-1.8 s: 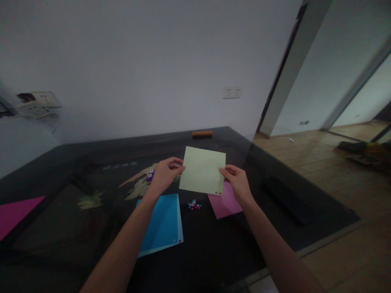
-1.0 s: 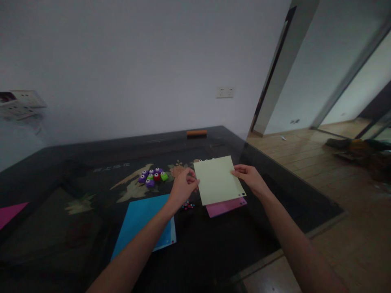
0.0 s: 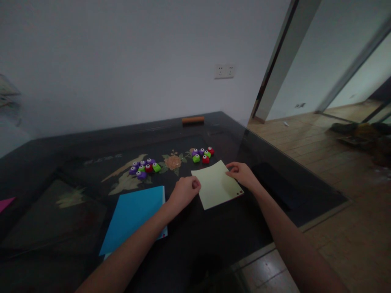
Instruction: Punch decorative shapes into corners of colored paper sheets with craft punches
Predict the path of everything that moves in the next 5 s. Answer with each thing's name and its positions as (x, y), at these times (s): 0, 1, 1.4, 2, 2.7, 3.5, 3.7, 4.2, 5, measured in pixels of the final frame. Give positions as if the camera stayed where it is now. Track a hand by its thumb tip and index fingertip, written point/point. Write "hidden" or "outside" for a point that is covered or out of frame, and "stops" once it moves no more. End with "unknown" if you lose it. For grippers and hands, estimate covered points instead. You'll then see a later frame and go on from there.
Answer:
left hand: (199, 187)/(201, 189) (203, 191)/(204, 184) (212, 210)/(211, 188) (212, 208)/(212, 188) (187, 187)/(192, 179) (128, 198)/(131, 188) (132, 205)/(132, 189) (135, 205)/(133, 191) (123, 192)/(121, 190)
right hand: (227, 174)/(225, 169) (230, 172)/(227, 166) (229, 171)/(227, 165) (229, 170)/(226, 166) (232, 164)/(231, 163) (154, 196)/(159, 184) (154, 204)/(159, 185) (156, 204)/(159, 185) (153, 197)/(157, 182)

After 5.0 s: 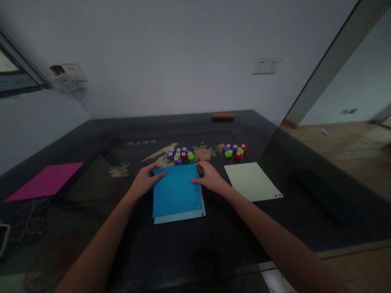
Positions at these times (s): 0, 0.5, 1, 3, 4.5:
bright blue paper sheet: (177, 190) (178, 173) (179, 165) (153, 150) (181, 163)
green craft punch: (191, 156) hidden hidden (193, 155) (219, 177)
left hand: (166, 172)/(163, 170) (165, 168)/(166, 166) (177, 182)/(175, 175) (164, 166)/(164, 164) (194, 183)/(195, 195)
right hand: (191, 181)/(194, 169) (195, 171)/(199, 174) (196, 165)/(197, 167) (192, 158)/(195, 155) (217, 185)/(214, 175)

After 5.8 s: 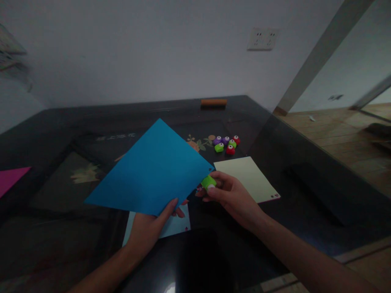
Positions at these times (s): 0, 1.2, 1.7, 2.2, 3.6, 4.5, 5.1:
bright blue paper sheet: (155, 170) (160, 183) (161, 183) (160, 183) (160, 184) stops
left hand: (177, 200)/(180, 216) (178, 214)/(180, 215) (175, 215)/(178, 214) (176, 216)/(179, 212) (164, 215)/(178, 209) (163, 218)/(173, 211) (160, 219)/(173, 212)

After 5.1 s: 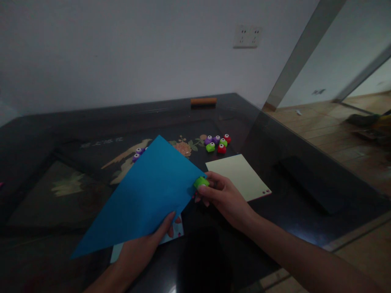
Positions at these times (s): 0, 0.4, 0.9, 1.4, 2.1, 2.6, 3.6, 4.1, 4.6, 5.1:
bright blue paper sheet: (149, 193) (147, 193) (148, 193) (152, 191) (154, 191) (155, 190) (143, 182) (144, 181) stops
green craft punch: (201, 184) (201, 184) (201, 182) (205, 181) (206, 181) (203, 180) (205, 176) (203, 177) (205, 179) (203, 183)
left hand: (151, 228)/(166, 218) (152, 228)/(164, 217) (158, 226)/(172, 220) (169, 219)/(167, 202) (168, 213)/(167, 204) (162, 221)/(165, 213) (157, 199)/(151, 193) (157, 199)/(150, 189) stops
right hand: (197, 189)/(198, 183) (197, 189)/(198, 183) (197, 186)/(195, 185) (199, 185)/(194, 178) (200, 185)/(195, 174) (199, 187)/(196, 180) (208, 168)/(194, 174) (204, 174)/(200, 183) (204, 178)/(202, 184) (200, 182)/(201, 188)

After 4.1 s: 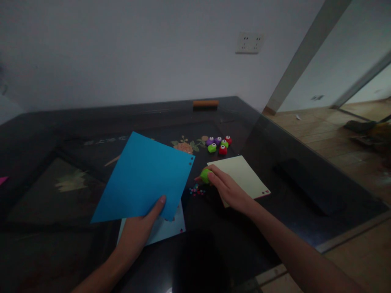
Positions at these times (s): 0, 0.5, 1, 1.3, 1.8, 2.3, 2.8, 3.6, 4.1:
bright blue paper sheet: (148, 178) (149, 177) (149, 177) (148, 177) (149, 177) (149, 171) (160, 167) (171, 177) (173, 179)
green craft punch: (206, 175) (207, 177) (205, 181) (205, 180) (205, 180) (208, 177) (211, 172) (238, 145) (236, 146)
left hand: (160, 195)/(153, 186) (161, 195)/(152, 184) (161, 194)/(153, 184) (162, 194)/(154, 186) (160, 195)/(155, 188) (158, 191)/(154, 183) (160, 191)/(158, 187) (167, 199)/(166, 196) (168, 200)/(169, 194)
right hand: (207, 172)/(202, 181) (207, 176)/(204, 182) (203, 180)/(204, 186) (204, 180)/(203, 186) (203, 180)/(202, 184) (204, 181)/(198, 174) (205, 179)/(206, 165) (236, 149)/(237, 144) (233, 148)/(236, 143)

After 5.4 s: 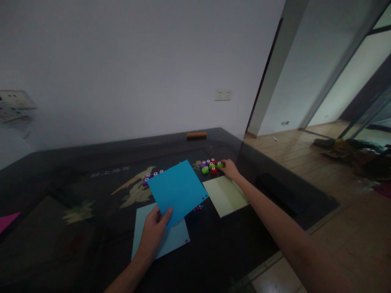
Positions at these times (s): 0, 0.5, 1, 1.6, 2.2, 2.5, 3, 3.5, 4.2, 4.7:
bright blue paper sheet: (178, 192) (178, 193) (187, 195) (195, 186) (227, 184) (228, 190) (227, 194) stops
left hand: (174, 206)/(173, 204) (174, 207)/(173, 204) (174, 208)/(175, 205) (179, 197)/(173, 188) (215, 193)/(217, 192) (216, 198)/(216, 197) (215, 201)/(214, 197) (216, 200)/(215, 197) (209, 190)/(204, 179) (211, 191)/(208, 179)
right hand: (219, 168)/(219, 163) (219, 168)/(216, 166) (204, 187)/(205, 185) (213, 181)/(214, 179) (240, 178)/(236, 173) (238, 183)/(233, 175) (238, 187)/(232, 177) (238, 187)/(233, 178) (238, 179)/(235, 175) (239, 178)/(235, 175)

